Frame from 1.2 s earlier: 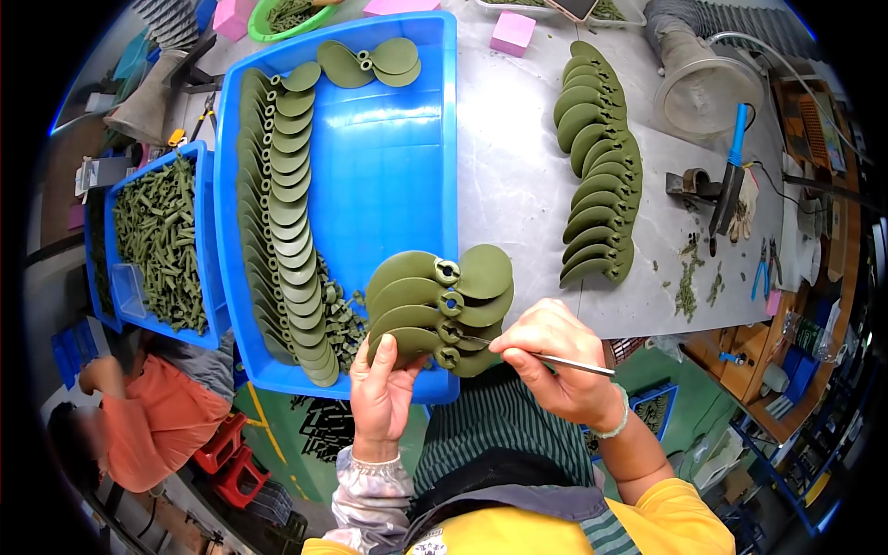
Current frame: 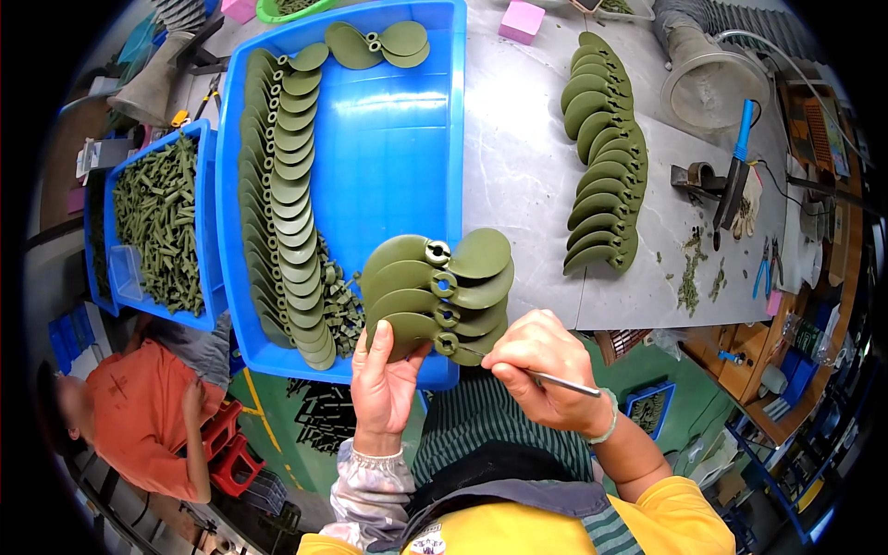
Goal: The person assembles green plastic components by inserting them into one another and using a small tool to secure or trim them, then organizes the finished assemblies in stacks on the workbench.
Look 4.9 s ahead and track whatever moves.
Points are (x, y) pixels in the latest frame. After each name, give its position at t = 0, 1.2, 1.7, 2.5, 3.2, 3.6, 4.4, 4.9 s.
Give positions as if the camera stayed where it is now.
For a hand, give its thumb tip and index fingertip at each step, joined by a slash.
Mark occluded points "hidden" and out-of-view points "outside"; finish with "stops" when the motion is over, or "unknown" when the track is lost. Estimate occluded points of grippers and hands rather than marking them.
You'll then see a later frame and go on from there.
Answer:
stack of green plastic propellers: (440, 297) (431, 307) (435, 307) (423, 299) (418, 303) (409, 297) (407, 293) (416, 306)
slim metal trimming knife: (534, 375) (535, 347) (541, 347) (529, 353) (511, 365) (515, 353) (508, 384) (552, 362)
left hand: (380, 325)/(394, 299) (371, 344)/(385, 313) (375, 345)/(389, 315) (367, 336)/(385, 304) (357, 343)/(374, 311) (352, 338)/(370, 307) (344, 338)/(364, 304) (358, 351)/(364, 315)
right hand: (486, 368)/(493, 362) (510, 340)/(505, 317) (509, 346)/(501, 327) (505, 352)/(501, 333) (490, 360)/(481, 342) (496, 363)/(490, 345) (482, 376)/(475, 359) (542, 369)/(532, 355)

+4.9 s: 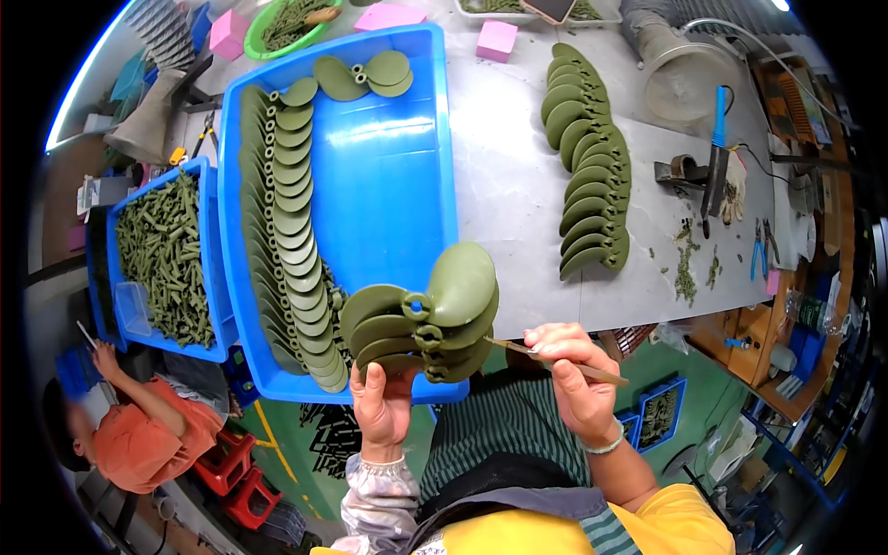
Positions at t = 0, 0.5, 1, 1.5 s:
stack of green plastic propellers: (422, 322) (464, 333) (500, 335) (577, 317)
slim metal trimming knife: (555, 361) (557, 368) (594, 386) (621, 362)
left hand: (369, 369)/(372, 335) (392, 377)/(398, 340) (421, 371)/(430, 335) (533, 324)/(537, 313)
right hand: (547, 369)/(536, 356) (540, 363)/(535, 347) (570, 376)/(572, 362) (585, 370)/(613, 355)

